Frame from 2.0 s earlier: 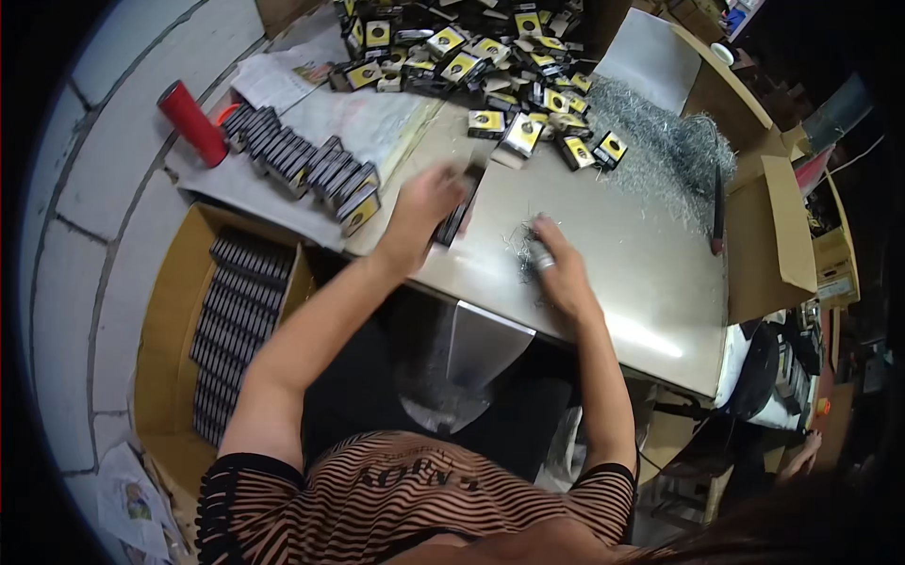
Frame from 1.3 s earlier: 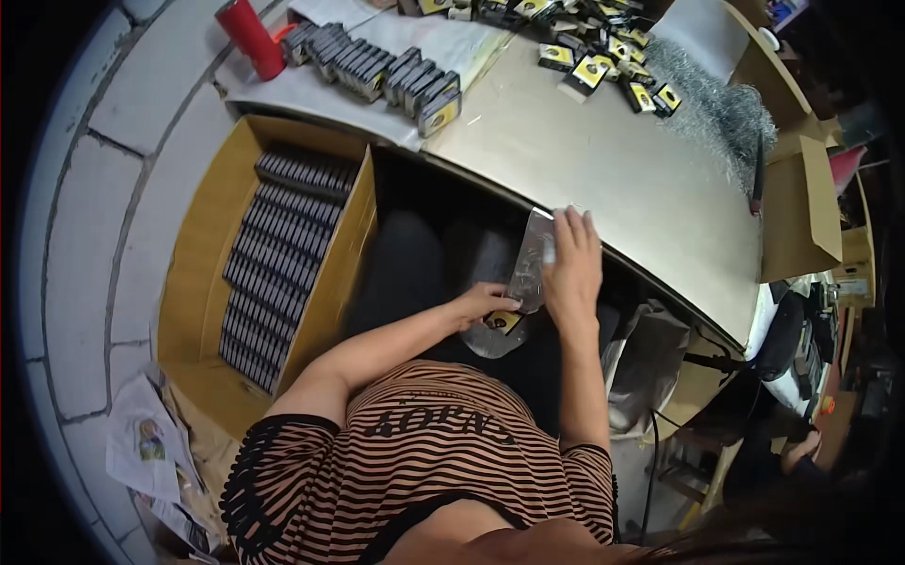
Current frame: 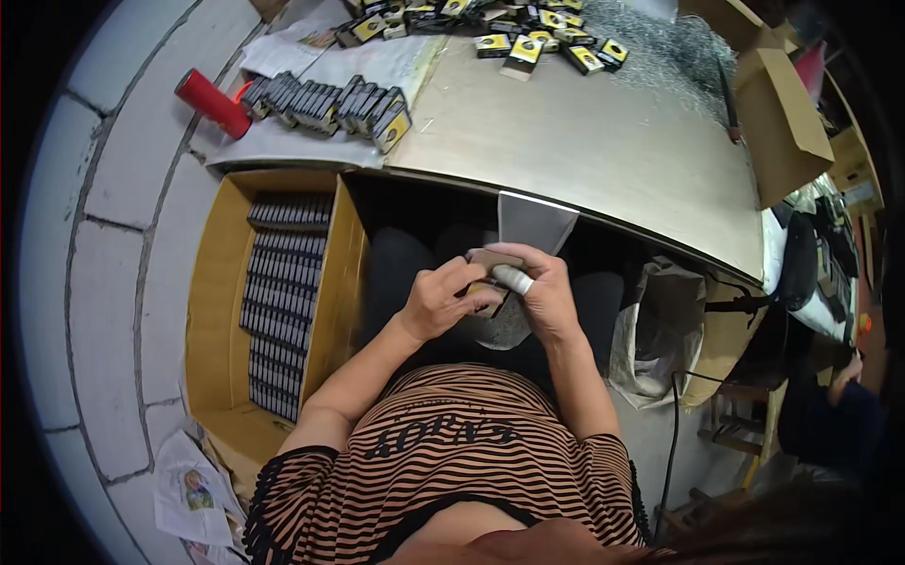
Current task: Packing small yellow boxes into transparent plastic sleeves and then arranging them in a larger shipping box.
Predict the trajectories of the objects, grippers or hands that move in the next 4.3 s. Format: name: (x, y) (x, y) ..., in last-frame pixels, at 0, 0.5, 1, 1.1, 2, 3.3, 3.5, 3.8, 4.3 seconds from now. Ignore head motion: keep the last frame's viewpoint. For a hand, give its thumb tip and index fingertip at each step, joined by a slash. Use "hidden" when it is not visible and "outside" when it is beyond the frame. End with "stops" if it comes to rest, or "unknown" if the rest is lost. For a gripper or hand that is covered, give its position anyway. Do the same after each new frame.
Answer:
small yellow and black box: (486, 294) (486, 301) (493, 235) (416, 132) (414, 119) stops
small yellow and black box: (525, 54) (525, 54) (525, 54) (525, 54) (473, 180) (502, 307) (508, 305) (495, 312) (491, 294)
left hand: (493, 304)/(483, 268) (492, 301)/(472, 235) (493, 216)/(488, 199) (447, 148)/(431, 124) (473, 199)/(459, 178) (505, 314)/(517, 293) (506, 311)/(517, 293) (493, 320)/(503, 307) (488, 290)/(494, 276)
right hand: (497, 267)/(487, 243) (503, 276)/(498, 261) (536, 232)/(528, 210) (598, 173)/(589, 160) (611, 154)/(606, 121) (525, 305)/(511, 287) (526, 291)/(517, 270) (542, 284)/(537, 273) (515, 283)/(512, 271)

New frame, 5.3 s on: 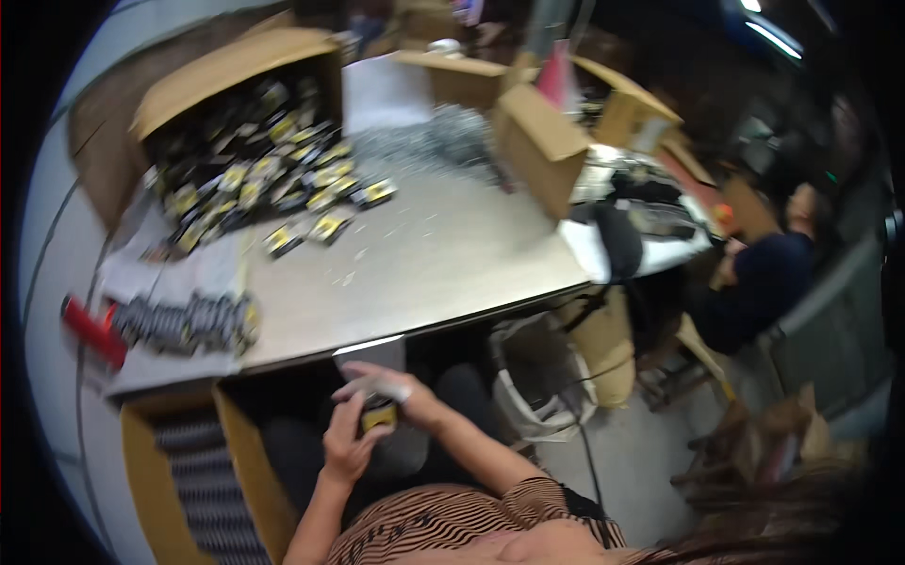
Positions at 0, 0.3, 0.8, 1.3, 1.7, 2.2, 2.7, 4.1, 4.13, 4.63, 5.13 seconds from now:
small yellow and black box: (378, 415) (369, 422) (371, 422) (366, 387) (259, 308) stops
small yellow and black box: (328, 229) (328, 229) (328, 229) (328, 229) (337, 219) (281, 307) (398, 433) (379, 409) (382, 412) (368, 416) (369, 407)
left hand: (385, 425)/(362, 393) (375, 420)/(357, 400) (377, 415)/(347, 383) (351, 369)/(345, 357) (344, 222)/(326, 197) (291, 306)/(279, 289) (401, 436)/(398, 427) (385, 418)/(360, 387) (387, 422)/(360, 387) (373, 412)/(329, 370) (374, 392)/(362, 369)
right hand: (376, 380)/(346, 371) (368, 388)/(356, 379) (372, 392)/(367, 388) (378, 375)/(370, 358) (409, 219)/(421, 206) (328, 242)/(326, 219) (341, 320)/(328, 299) (402, 375)/(380, 364) (397, 373)/(372, 368) (368, 388)/(358, 386) (374, 380)/(369, 377)

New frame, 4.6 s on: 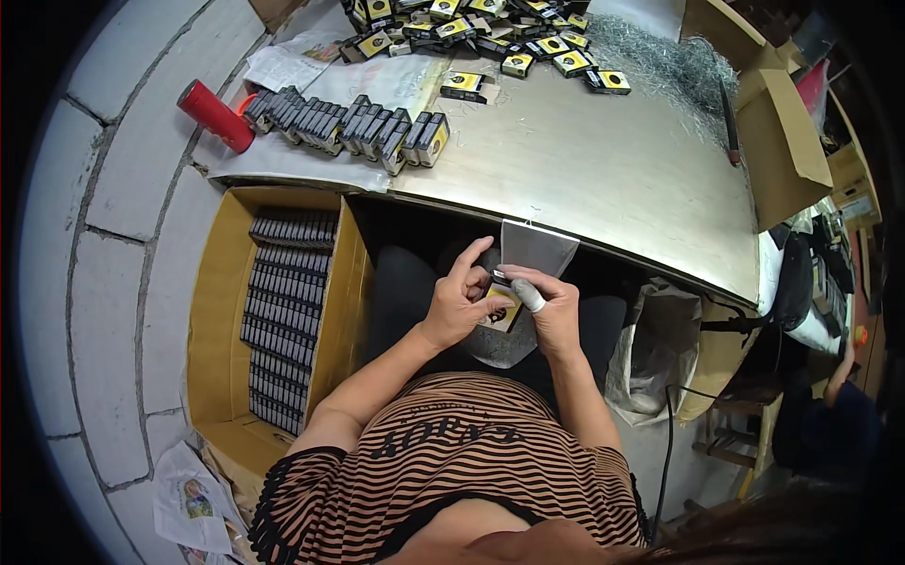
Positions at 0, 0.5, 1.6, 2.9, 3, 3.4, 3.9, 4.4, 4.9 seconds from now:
small yellow and black box: (499, 307) (507, 300) (440, 150) stops
small yellow and black box: (464, 86) (464, 86) (474, 237) (508, 333) (500, 325) (505, 318) (490, 316) (504, 293) (453, 152)
left hand: (506, 305)/(484, 240) (519, 286)/(520, 256) (487, 230)/(487, 209) (502, 338)/(515, 319) (500, 329)/(510, 310) (503, 336)/(494, 290) (494, 314)/(474, 267) (511, 274)/(508, 247) (541, 82)/(525, 65)
right hand: (517, 281)/(507, 272) (528, 275)/(522, 268) (580, 164)/(595, 140) (557, 310)/(553, 294) (557, 310)/(553, 295) (533, 288)/(516, 268) (506, 298)/(500, 286) (521, 279)/(520, 254) (492, 139)/(509, 105)

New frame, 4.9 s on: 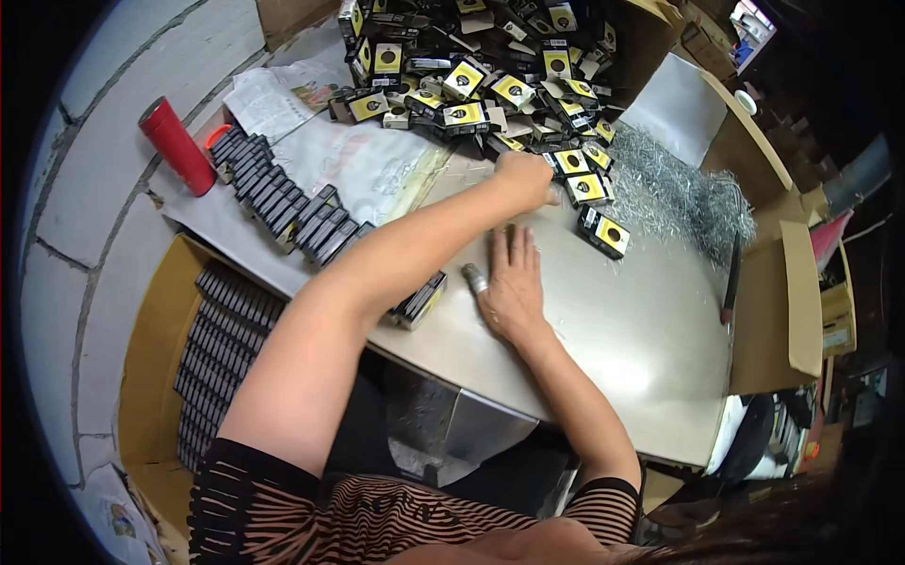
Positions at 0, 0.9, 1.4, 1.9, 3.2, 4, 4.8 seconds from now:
small yellow and black box: (544, 188) (394, 426) (449, 459) (436, 467) (431, 446) (496, 404) (457, 477)
left hand: (549, 203)/(536, 176) (400, 429)/(405, 406) (459, 454)/(462, 444) (443, 465)/(454, 443) (384, 432)/(390, 372) (455, 379)/(439, 323) (457, 475)/(456, 446)
right hand: (475, 268)/(505, 230) (543, 317)/(547, 286) (506, 431)/(507, 397) (458, 466)/(450, 451) (483, 440)/(477, 429) (553, 395)/(548, 383) (498, 476)/(483, 432)

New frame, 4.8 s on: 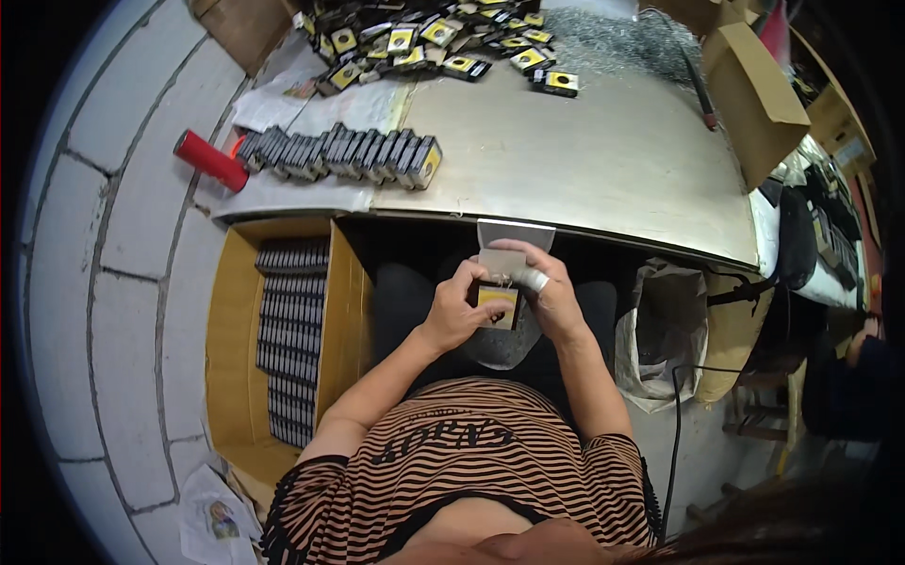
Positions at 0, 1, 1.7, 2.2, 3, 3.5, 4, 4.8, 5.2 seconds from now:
small yellow and black box: (496, 304) (503, 320) (499, 317) (514, 311) (438, 168) stops
small yellow and black box: (557, 83) (557, 83) (557, 83) (557, 83) (541, 99) (474, 215) (501, 330) (501, 342) (494, 317)
left hand: (499, 307)/(487, 276) (509, 323)/(505, 287) (502, 316)/(489, 274) (524, 290)/(519, 263) (532, 115)/(527, 91) (476, 222)/(485, 178) (506, 325)/(511, 312) (500, 344)/(507, 330) (491, 321)/(482, 283)
right hand: (515, 265)/(497, 242) (519, 276)/(491, 260) (513, 293)/(511, 282) (528, 280)/(519, 267) (569, 110)/(577, 85) (554, 159)/(567, 130) (502, 230)/(496, 195) (525, 310)/(523, 292) (522, 288)/(522, 256)

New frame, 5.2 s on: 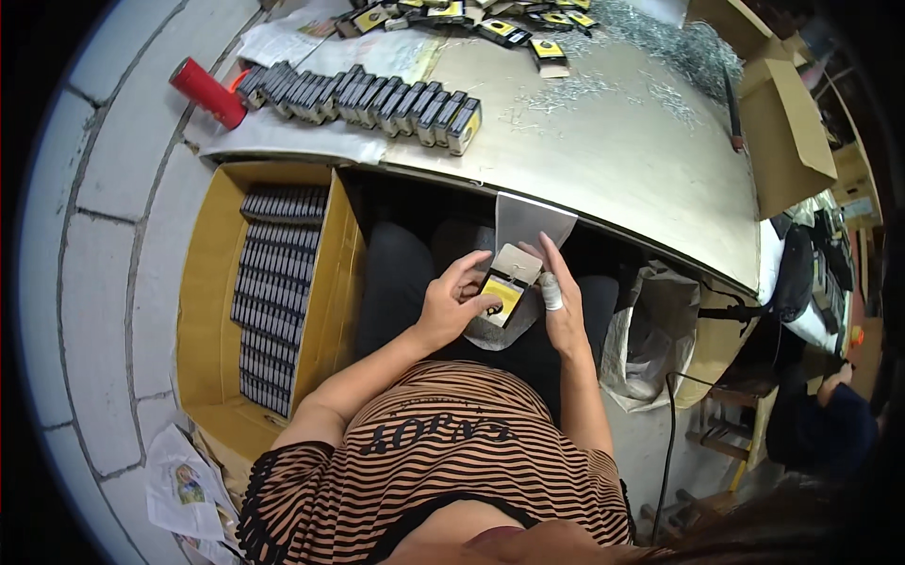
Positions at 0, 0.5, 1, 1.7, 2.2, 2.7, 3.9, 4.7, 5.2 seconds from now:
small yellow and black box: (501, 295) (497, 309) (488, 310) (484, 320) (480, 223) (476, 133) stops
small yellow and black box: (549, 54) (549, 54) (549, 54) (549, 54) (549, 54) (551, 30) (506, 304) (497, 300) (497, 308)
left hand: (498, 299)/(492, 257) (501, 308)/(494, 275) (491, 298)/(482, 253) (493, 303)/(487, 256) (507, 114)/(508, 100) (539, 45)/(539, 24) (500, 310)/(513, 281) (494, 304)/(488, 261) (499, 302)/(482, 249)
right hand: (542, 271)/(541, 236) (514, 266)/(492, 246) (508, 280)/(498, 266) (502, 298)/(495, 290) (601, 171)/(595, 172) (572, 133)/(553, 113) (545, 290)/(533, 267) (532, 286)/(523, 264) (516, 282)/(506, 274)

